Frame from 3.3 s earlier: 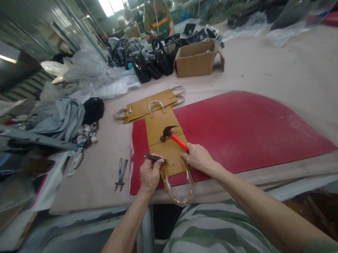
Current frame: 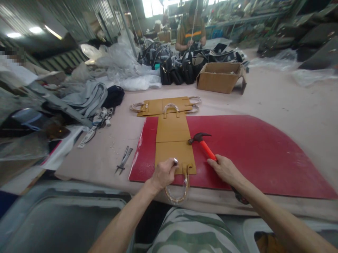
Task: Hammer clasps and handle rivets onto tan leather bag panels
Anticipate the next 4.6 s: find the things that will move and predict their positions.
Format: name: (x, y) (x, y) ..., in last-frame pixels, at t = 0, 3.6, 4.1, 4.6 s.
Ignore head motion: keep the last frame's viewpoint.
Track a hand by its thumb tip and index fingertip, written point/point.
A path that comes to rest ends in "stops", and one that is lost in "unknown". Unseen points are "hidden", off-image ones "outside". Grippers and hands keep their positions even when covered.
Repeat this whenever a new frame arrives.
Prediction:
claw hammer with red and black handle: (209, 151) (231, 154) stops
tan leather bag panel with handles: (166, 105) (169, 106) (165, 105) (170, 134)
flat dark steel punch: (175, 162) hidden (121, 153) (121, 153)
left hand: (176, 164)/(177, 164) (140, 114)/(143, 112) (139, 104)/(139, 105) (174, 176)/(179, 176)

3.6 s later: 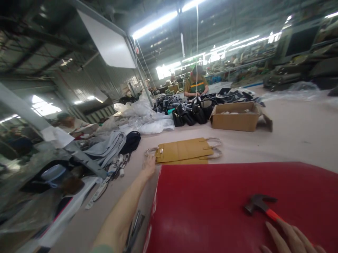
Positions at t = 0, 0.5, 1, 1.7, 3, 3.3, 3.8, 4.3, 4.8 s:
tan leather bag panel with handles: (183, 150) (179, 149) (190, 196) (196, 210) stops
two-pronged steel punch: (135, 232) (135, 232) (135, 232) (135, 232) (135, 232) (136, 230) (138, 238) outside outside
left hand: (153, 163)/(156, 159) (152, 153)/(151, 154) outside outside (128, 248)/outside (135, 248)/outside outside/(140, 252) outside outside

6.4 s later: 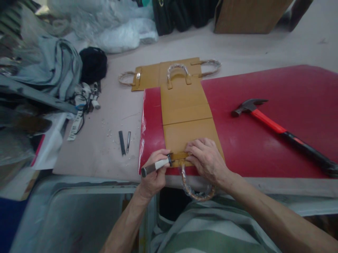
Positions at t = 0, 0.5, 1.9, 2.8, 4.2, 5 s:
tan leather bag panel with handles: (189, 122) (189, 122) (189, 122) (189, 122) (195, 129) (193, 130)
two-pronged steel punch: (157, 166) (156, 164) (154, 160) (152, 147) (163, 144) (164, 144)
left hand: (166, 163)/(168, 158) (166, 162)/(167, 158) (165, 159)/(166, 156) (162, 149)/(161, 147) (174, 147)/(174, 144) (175, 149)/(175, 145)
right hand: (187, 156)/(187, 154) (187, 156)/(186, 154) (187, 157)/(186, 155) (209, 181)/(204, 171) (216, 207)/(208, 194) (202, 183)/(187, 182)

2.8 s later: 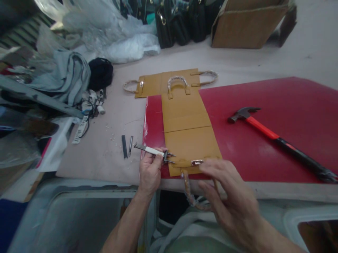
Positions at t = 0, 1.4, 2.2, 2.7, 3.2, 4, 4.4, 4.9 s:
tan leather bag panel with handles: (189, 129) (194, 134) (193, 136) (194, 132) (194, 128) (193, 132) (192, 132) (190, 131)
two-pronged steel punch: (153, 151) (163, 148) (164, 148) (160, 149) (149, 156) (162, 163) (159, 153) (158, 153)
left hand: (162, 153)/(161, 151) (173, 151)/(173, 148) (174, 153)/(175, 150) (170, 154)/(171, 152) (161, 160)/(162, 156) (173, 170)/(173, 165) (171, 161)/(172, 157) (169, 162)/(170, 157)
right hand: (205, 182)/(200, 172) (213, 210)/(206, 198) (199, 186)/(186, 185) (184, 175)/(177, 173) (183, 175)/(174, 174) (183, 183)/(177, 183) (183, 190)/(173, 175) (182, 180)/(174, 170)

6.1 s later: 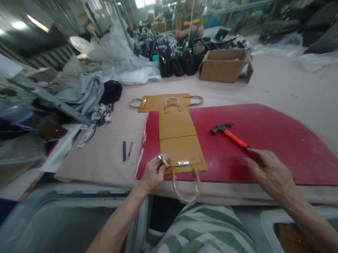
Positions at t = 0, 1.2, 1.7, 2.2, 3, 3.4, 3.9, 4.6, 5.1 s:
claw hammer with red and black handle: (243, 144) (239, 136) (231, 145) (236, 152) stops
two-pronged steel punch: (162, 160) (162, 157) (163, 159) (156, 155) (175, 143) (178, 139) (176, 139) (182, 140) (186, 147)
left hand: (165, 164)/(168, 161) (165, 164)/(170, 161) (166, 164)/(169, 160) (160, 162)/(162, 159) (179, 152)/(181, 150) (185, 149)/(186, 147) (182, 151)/(184, 149) (185, 150)/(187, 149) (188, 156)/(191, 154)
right hand: (245, 159)/(245, 153) (215, 153)/(221, 161) (236, 150)/(237, 154) (200, 165)/(201, 160) (194, 164)/(194, 162) (193, 161)/(190, 161) (191, 160)/(190, 162) (193, 167)/(192, 167) (194, 170)/(193, 170)

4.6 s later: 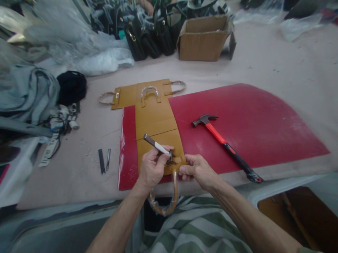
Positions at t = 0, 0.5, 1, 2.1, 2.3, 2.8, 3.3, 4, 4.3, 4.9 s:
claw hammer with red and black handle: (222, 141) (222, 141) (223, 141) (235, 171) (230, 138) (222, 139) stops
two-pronged steel punch: (158, 146) (165, 151) (175, 157) (178, 155) (177, 155) (173, 155) (128, 161) (74, 168) stops
left hand: (168, 153)/(170, 150) (172, 158)/(175, 154) (178, 162)/(181, 158) (178, 162)/(181, 160) (178, 162)/(181, 160) (175, 157)/(178, 154) unknown
right hand: (179, 170)/(178, 168) (181, 171)/(180, 171) (225, 152)/(226, 146) (281, 197)/(280, 200) (235, 153)/(244, 164) (182, 167)/(176, 154) (181, 167)/(176, 155) (176, 164)/(173, 165) (179, 173)/(178, 171) (188, 162)/(180, 156)

